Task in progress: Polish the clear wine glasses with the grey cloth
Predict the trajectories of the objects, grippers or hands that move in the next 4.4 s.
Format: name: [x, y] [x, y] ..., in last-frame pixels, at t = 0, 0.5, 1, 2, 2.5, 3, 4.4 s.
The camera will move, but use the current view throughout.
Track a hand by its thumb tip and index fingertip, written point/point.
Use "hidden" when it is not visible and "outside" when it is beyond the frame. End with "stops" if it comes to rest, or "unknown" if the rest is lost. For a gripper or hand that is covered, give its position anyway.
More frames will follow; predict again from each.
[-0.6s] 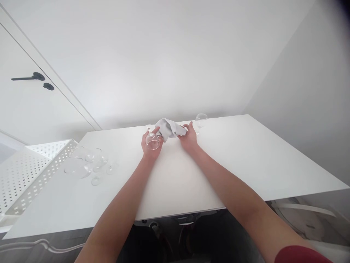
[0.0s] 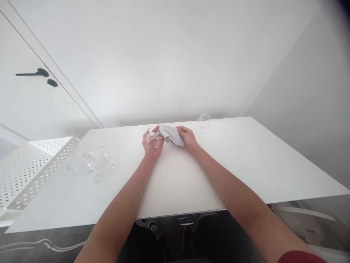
grey cloth: [171, 135] [171, 134] [170, 132] [174, 132] [178, 135] [178, 132] [174, 132]
clear wine glass: [153, 137] [152, 135] [152, 135] [151, 133] [162, 138] [153, 135] [159, 133]
left hand: [148, 129]/[158, 127] [144, 130]/[150, 128] [144, 130]/[151, 128] [147, 129]/[153, 130] [160, 130]/[168, 131] [146, 129]/[152, 129] [161, 130]/[162, 130]
right hand: [177, 128]/[176, 129] [180, 128]/[182, 123] [183, 130]/[182, 125] [186, 127]/[186, 130] [182, 128]/[183, 130] [185, 125]/[184, 125] [177, 130]/[177, 129]

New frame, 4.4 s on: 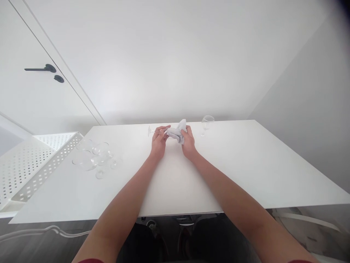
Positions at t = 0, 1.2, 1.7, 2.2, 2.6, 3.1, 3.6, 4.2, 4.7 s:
grey cloth: [178, 131] [179, 136] [179, 136] [182, 138] [181, 135] [186, 134] [186, 131] [178, 129] [180, 138]
clear wine glass: [164, 132] [168, 134] [169, 135] [172, 136] [171, 135] [180, 138] [182, 135] [166, 128] [165, 129]
left hand: [165, 129]/[166, 129] [169, 132]/[171, 131] [171, 133]/[171, 133] [174, 135]/[174, 134] [174, 135]/[173, 133] [178, 138]/[177, 135] [182, 146]/[181, 139] [170, 130]/[170, 133] [174, 134]/[173, 134]
right hand: [181, 130]/[181, 129] [180, 130]/[181, 139] [183, 128]/[184, 137] [184, 129]/[189, 139] [185, 127]/[187, 136] [192, 122]/[193, 133] [194, 121]/[195, 133] [181, 131]/[186, 137] [190, 123]/[181, 127]

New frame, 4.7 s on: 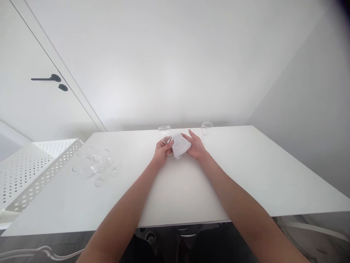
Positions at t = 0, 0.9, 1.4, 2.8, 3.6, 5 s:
grey cloth: [180, 145] [180, 142] [176, 143] [178, 146] [179, 144] [174, 150]
clear wine glass: [165, 135] [161, 134] [170, 138] [176, 144] [177, 143] [175, 138]
left hand: [173, 141]/[173, 140] [167, 136]/[169, 137] [177, 141]/[173, 153] [184, 157]/[180, 159] [183, 158]/[179, 159] [163, 137]/[164, 140]
right hand: [189, 130]/[180, 133] [191, 133]/[191, 132] [186, 130]/[179, 138] [177, 143]/[177, 136] [182, 133]/[178, 134] [169, 144]/[169, 143]

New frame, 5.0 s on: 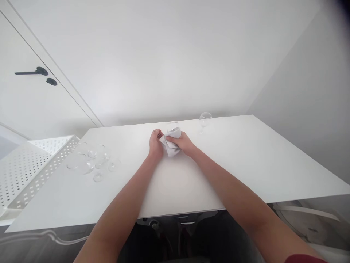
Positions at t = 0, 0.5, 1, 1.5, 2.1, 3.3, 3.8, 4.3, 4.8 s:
grey cloth: [172, 142] [167, 149] [165, 148] [165, 152] [182, 130] [172, 142] [177, 133] [175, 130] [181, 132]
clear wine glass: [172, 131] [163, 137] [161, 136] [161, 137] [160, 139] [158, 134] [166, 137] [162, 134] [165, 135]
left hand: [160, 130]/[160, 134] [164, 130]/[165, 130] [163, 130]/[163, 131] [161, 129]/[162, 130] [155, 129]/[156, 129] [156, 127]/[155, 127] [161, 130]/[162, 136] [159, 129]/[158, 133] [167, 131]/[162, 132]
right hand: [166, 137]/[166, 136] [163, 148]/[163, 144] [162, 148]/[163, 144] [160, 148]/[162, 146] [180, 129]/[180, 129] [174, 129]/[173, 133] [178, 128]/[178, 129] [175, 131]/[176, 127] [180, 131]/[181, 129]

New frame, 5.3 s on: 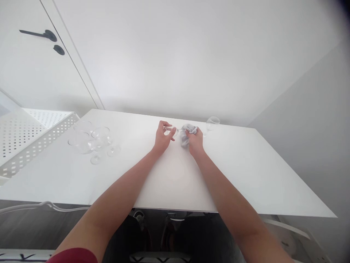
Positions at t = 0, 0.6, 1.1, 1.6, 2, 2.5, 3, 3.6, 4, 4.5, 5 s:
grey cloth: [188, 134] [193, 132] [187, 141] [189, 134] [175, 138] [170, 146] hidden hidden hidden hidden hidden
clear wine glass: [172, 131] [175, 130] [173, 131] [172, 131] [166, 127] [167, 129] [180, 128] [202, 125] [203, 125] [207, 125] [212, 125]
clear wine glass: [212, 124] [212, 124] [212, 124] [212, 124] [212, 124] [212, 124] [212, 124] [212, 124] [212, 124] [218, 124] [224, 125]
left hand: [177, 128]/[171, 127] [177, 129]/[171, 128] [171, 126]/[168, 128] [167, 123]/[167, 127] [165, 122]/[162, 121] [174, 127]/[163, 121] [181, 133]/[173, 119] [175, 128]/[173, 122] [175, 128]/[174, 124] [174, 128]/[175, 127] [174, 127]/[175, 129]
right hand: [186, 131]/[189, 130] [188, 130]/[191, 128] [186, 127]/[185, 132] [184, 128]/[185, 130] [177, 140]/[172, 132] [174, 149]/[172, 137] [175, 149]/[174, 139] [187, 145]/[192, 135] [189, 144]/[194, 134] [191, 142]/[197, 134] [196, 140]/[202, 135]

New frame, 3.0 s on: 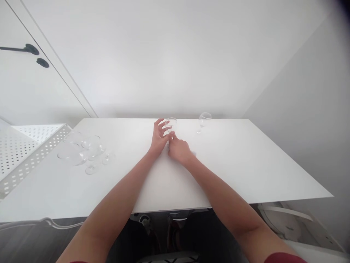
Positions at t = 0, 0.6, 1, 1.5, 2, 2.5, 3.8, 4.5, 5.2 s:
grey cloth: hidden hidden hidden hidden hidden hidden [131, 156] [160, 134] [177, 133]
clear wine glass: [171, 128] [193, 123] [195, 122] [199, 121] [204, 121] [206, 120] stops
clear wine glass: [204, 121] [204, 121] [204, 121] [210, 120] [216, 120] [217, 119] stops
clear wine glass: [96, 148] [96, 148] [96, 148] [96, 148] [96, 148] [96, 148] [96, 148] [152, 119] [149, 126]
left hand: [174, 133]/[165, 120] [168, 128]/[165, 122] [168, 128]/[167, 125] [167, 129]/[168, 127] [166, 128]/[168, 129] [166, 128]/[169, 130] [151, 125]/[154, 128] [155, 124]/[158, 129] [145, 124]/[150, 123]
right hand: [171, 149]/[169, 139] [183, 143]/[187, 133] [185, 142]/[189, 132] [187, 141]/[192, 132] [191, 138]/[197, 132] [192, 137]/[198, 132] [123, 155]/[116, 134] [157, 122]/[159, 126] [189, 116]/[178, 119]

